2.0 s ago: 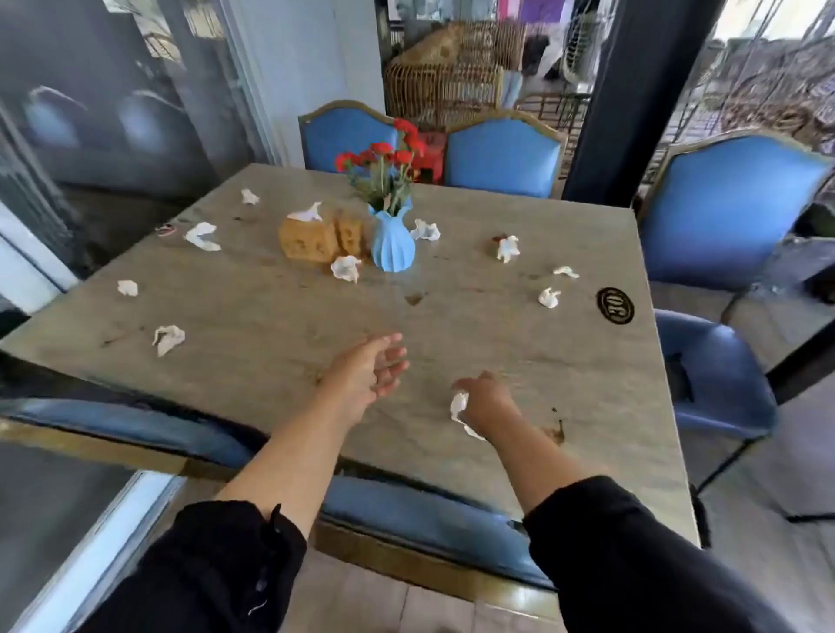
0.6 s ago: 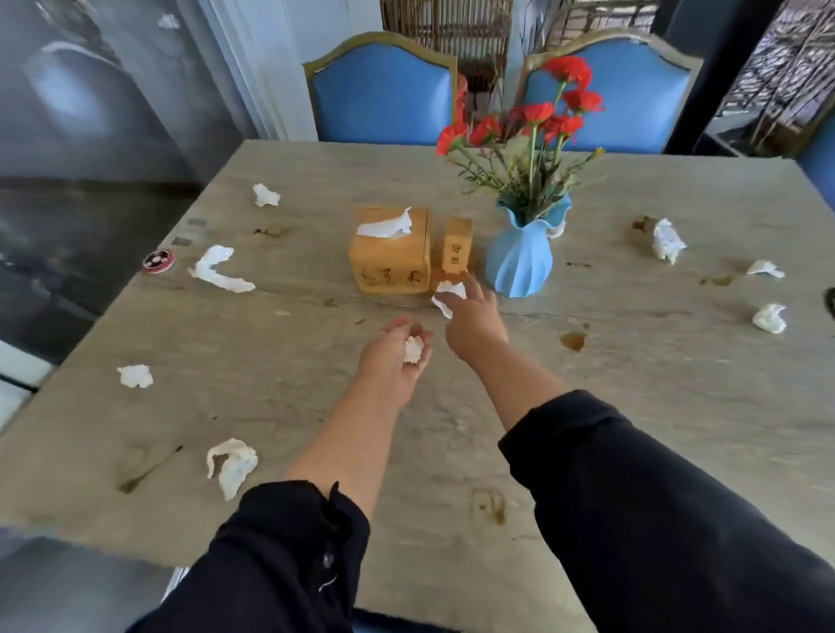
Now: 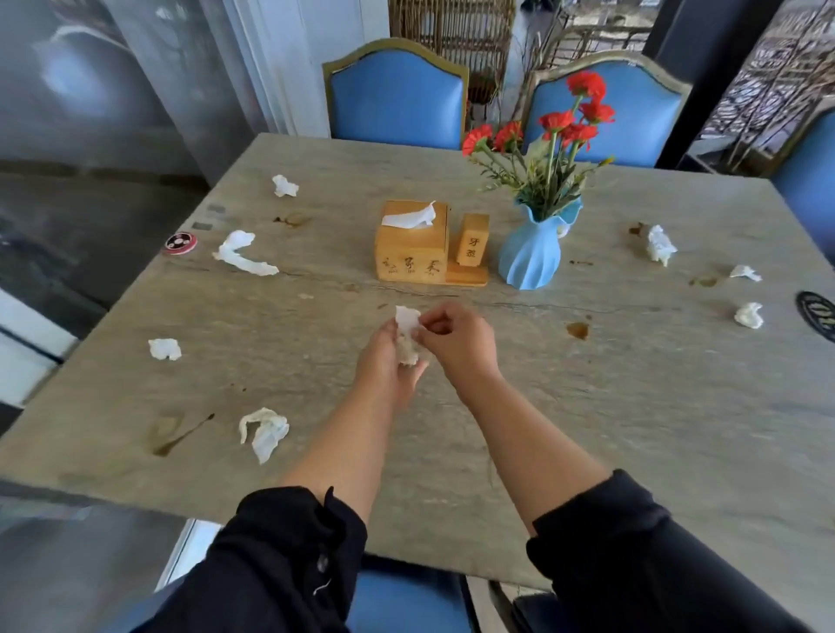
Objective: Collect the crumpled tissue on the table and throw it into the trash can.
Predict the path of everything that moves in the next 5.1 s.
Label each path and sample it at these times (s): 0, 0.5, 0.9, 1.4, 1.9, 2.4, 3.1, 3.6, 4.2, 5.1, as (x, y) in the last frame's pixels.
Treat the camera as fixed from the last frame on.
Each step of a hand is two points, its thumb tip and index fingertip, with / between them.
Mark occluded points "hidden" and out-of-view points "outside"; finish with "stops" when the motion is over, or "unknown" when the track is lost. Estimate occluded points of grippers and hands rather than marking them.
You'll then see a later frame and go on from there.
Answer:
crumpled white tissue: (407, 350) (214, 402) (161, 409) (91, 378) (89, 332) (114, 303) (179, 247) (184, 209) (206, 192) (174, 238)
crumpled white tissue: (265, 431) (265, 431) (248, 409) hidden hidden hidden hidden hidden hidden hidden
long twisted white tissue: (240, 256) (240, 256) (240, 256) (240, 256) (240, 256) (240, 256) (233, 250) (213, 215) hidden hidden
crumpled white tissue: (284, 187) (284, 187) (284, 187) (284, 187) (284, 187) (284, 187) (284, 187) (284, 187) (280, 181) (238, 228)
left hand: (405, 324)/(414, 321) (233, 363)/(231, 358) (190, 380)/(187, 368) (114, 344)/(136, 343) (126, 313)/(122, 311) (146, 278)/(172, 287) (201, 240)/(205, 239) (212, 199)/(221, 203) (230, 182)/(236, 187) (236, 221)/(235, 215)
right hand: (418, 333)/(420, 322) (281, 405)/(270, 389) (260, 400)/(256, 396) (135, 357)/(112, 352) (174, 343)/(169, 335) (142, 289)/(132, 284) (247, 249)/(242, 243) (229, 217)/(222, 213) (283, 202)/(274, 184) (237, 236)/(226, 233)

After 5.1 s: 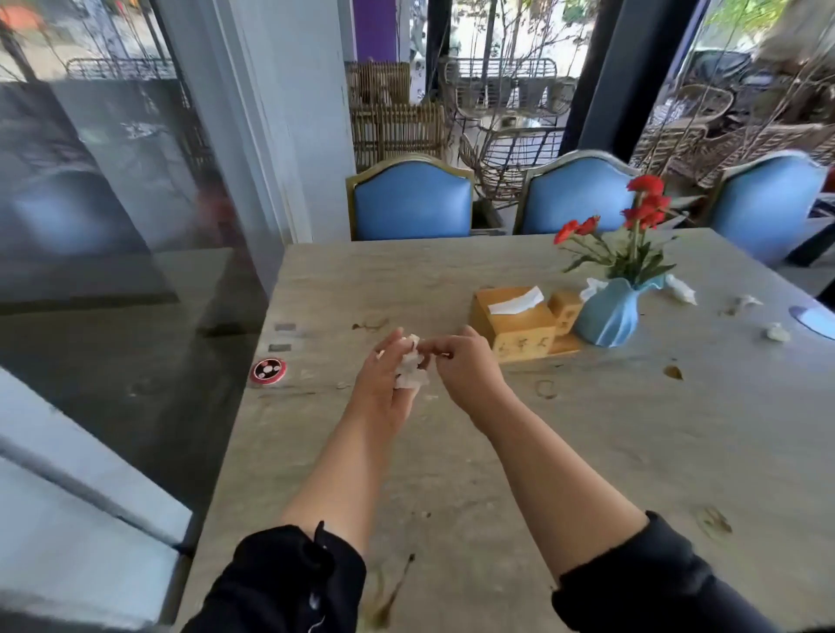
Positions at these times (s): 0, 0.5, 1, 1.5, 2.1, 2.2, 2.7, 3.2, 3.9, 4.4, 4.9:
crumpled white tissue: (410, 369) (607, 418) (796, 392) outside outside outside (830, 439) (770, 497) (758, 520) stops
left hand: (415, 339)/(404, 333) (796, 515)/(765, 476) outside outside outside outside outside outside outside outside (774, 330)/(768, 323)
right hand: (437, 354)/(414, 353) outside/(755, 476) outside outside outside outside outside outside outside outside (791, 300)/(787, 295)

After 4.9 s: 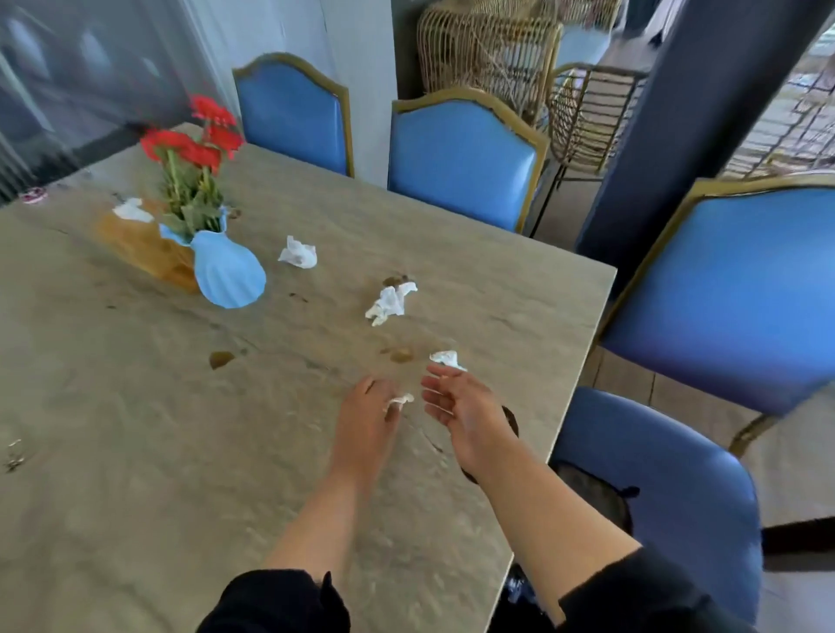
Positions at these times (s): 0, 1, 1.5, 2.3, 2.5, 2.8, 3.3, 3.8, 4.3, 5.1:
crumpled white tissue: (398, 402) (336, 265) (344, 263) (438, 296) (433, 308) (485, 332) (558, 405) (614, 566) outside outside
crumpled white tissue: (298, 253) (305, 253) (323, 245) hidden hidden hidden hidden hidden hidden hidden
crumpled white tissue: (390, 303) (390, 303) (390, 303) (404, 301) (423, 305) hidden hidden hidden hidden hidden
small crumpled white tissue: (446, 359) (446, 359) (446, 359) (446, 359) (446, 359) (446, 359) (481, 375) hidden hidden hidden
left hand: (392, 407)/(399, 396) (302, 263)/(314, 242) (330, 243)/(319, 239) (389, 307)/(403, 302) (414, 305)/(420, 292) (441, 334)/(447, 319) (483, 381)/(479, 373) (567, 528)/(576, 526) outside (569, 616)/(586, 603)
right hand: (439, 384)/(427, 370) (337, 259)/(328, 244) (350, 260)/(344, 247) (444, 283)/(439, 277) (432, 296)/(428, 286) (473, 318)/(473, 319) (536, 377)/(533, 377) (586, 520)/(575, 522) (561, 631)/outside (602, 568)/(583, 560)

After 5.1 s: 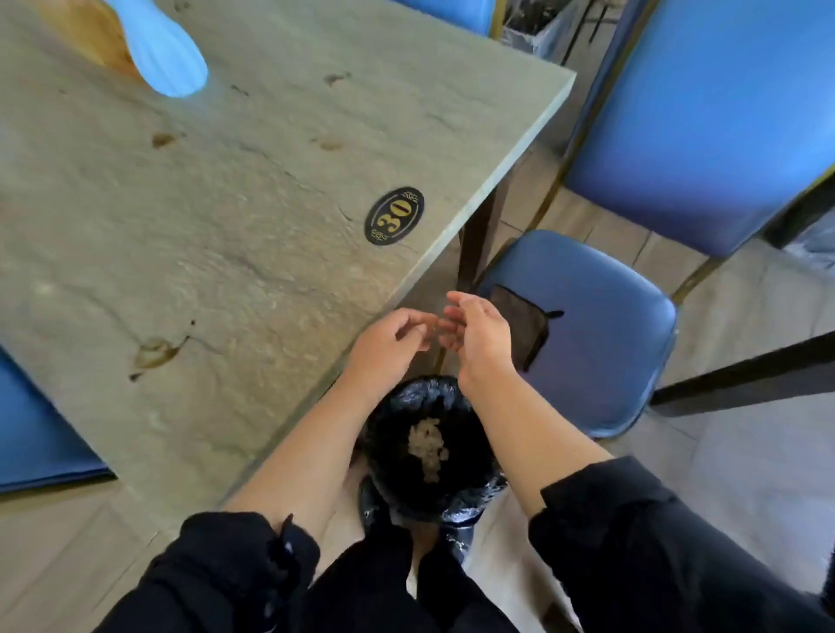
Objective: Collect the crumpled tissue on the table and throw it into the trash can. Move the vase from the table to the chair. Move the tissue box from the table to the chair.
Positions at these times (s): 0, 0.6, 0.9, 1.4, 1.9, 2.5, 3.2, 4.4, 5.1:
blue vase with red flowers: (162, 50) (162, 50) (162, 50) (160, 48) (186, 42) (493, 122) (628, 292) (621, 286) (621, 286)
left hand: (422, 326)/(439, 322) (153, 161)/(159, 142) (102, 99)/(99, 81) (121, 58)/(119, 45) (145, 54)/(155, 29) (435, 141)/(455, 103) (609, 276)/(619, 277) (591, 277)/(605, 267) (73, 278)/(95, 246)
right hand: (464, 305)/(447, 297) (243, 140)/(221, 129) (163, 96)/(171, 78) (148, 75)/(182, 25) (183, 68)/(207, 14) (470, 154)/(529, 98) (617, 309)/(650, 290) (613, 287)/(653, 276) (177, 289)/(223, 247)

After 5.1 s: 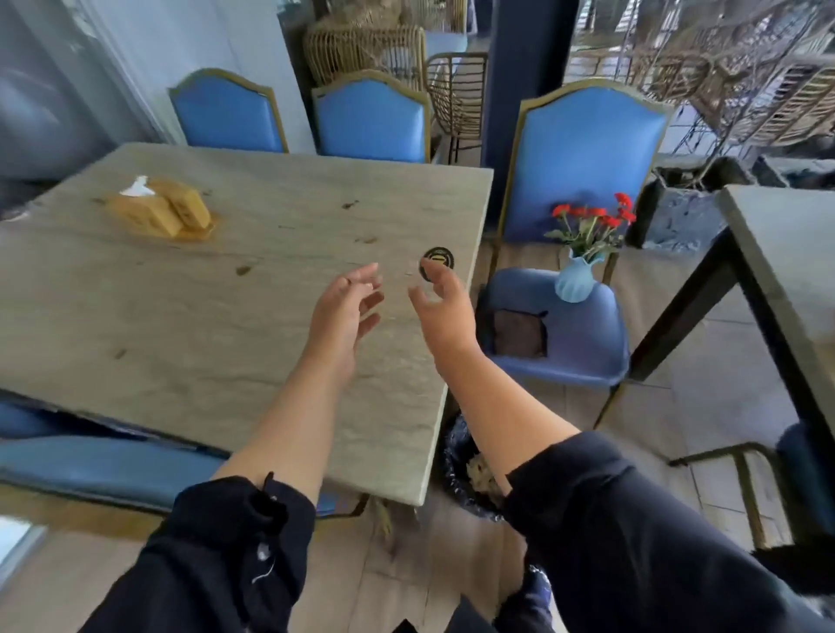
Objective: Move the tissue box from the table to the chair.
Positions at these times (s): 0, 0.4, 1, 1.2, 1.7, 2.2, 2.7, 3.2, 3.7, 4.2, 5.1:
wooden tissue box: (149, 209) (149, 209) (149, 209) (149, 209) (149, 209) (149, 209) (154, 206) (145, 192) (196, 228) (373, 273) (588, 292)
left hand: (367, 287)/(380, 265) (152, 293)/(161, 271) (11, 263)/(15, 245) outside outside (70, 216)/(79, 210) (114, 195)/(129, 200) (105, 184)/(116, 183) (146, 220)/(164, 214) (332, 264)/(338, 253) (588, 301)/(567, 294)
right hand: (411, 285)/(421, 261) (240, 289)/(249, 264) (92, 250)/(108, 227) (66, 243)/(86, 221) (60, 227)/(83, 208) (107, 214)/(135, 200) (142, 215)/(175, 203) (133, 202)/(168, 185) (176, 245)/(225, 223) (362, 300)/(411, 272) (625, 296)/(632, 285)

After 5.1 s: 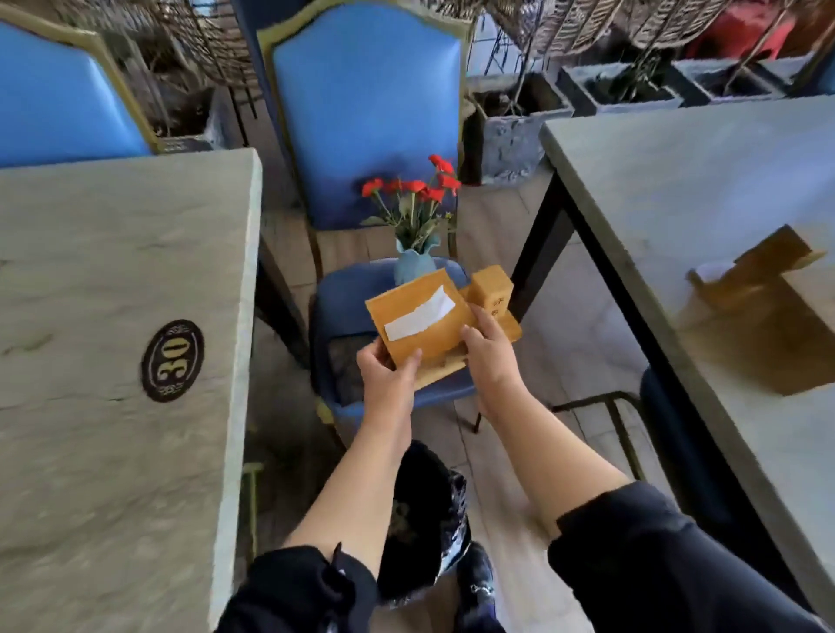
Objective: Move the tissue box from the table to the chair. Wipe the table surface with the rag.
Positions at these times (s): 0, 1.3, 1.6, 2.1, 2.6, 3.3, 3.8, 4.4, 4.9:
wooden tissue box: (421, 324) (444, 340) stops
dark gray rag: (347, 367) (347, 367) (347, 367) (347, 367) (347, 367) (296, 406) outside outside outside
left hand: (421, 350)/(393, 340) (424, 371)/(413, 352) (428, 371)/(413, 355) (351, 399)/(353, 382) (352, 396)/(353, 398) (224, 405)/(217, 400) outside outside outside
right hand: (466, 327)/(471, 301) (471, 321)/(466, 303) (467, 313)/(461, 294) (397, 347)/(380, 333) (382, 381)/(367, 362) (304, 409)/(289, 406) outside outside outside

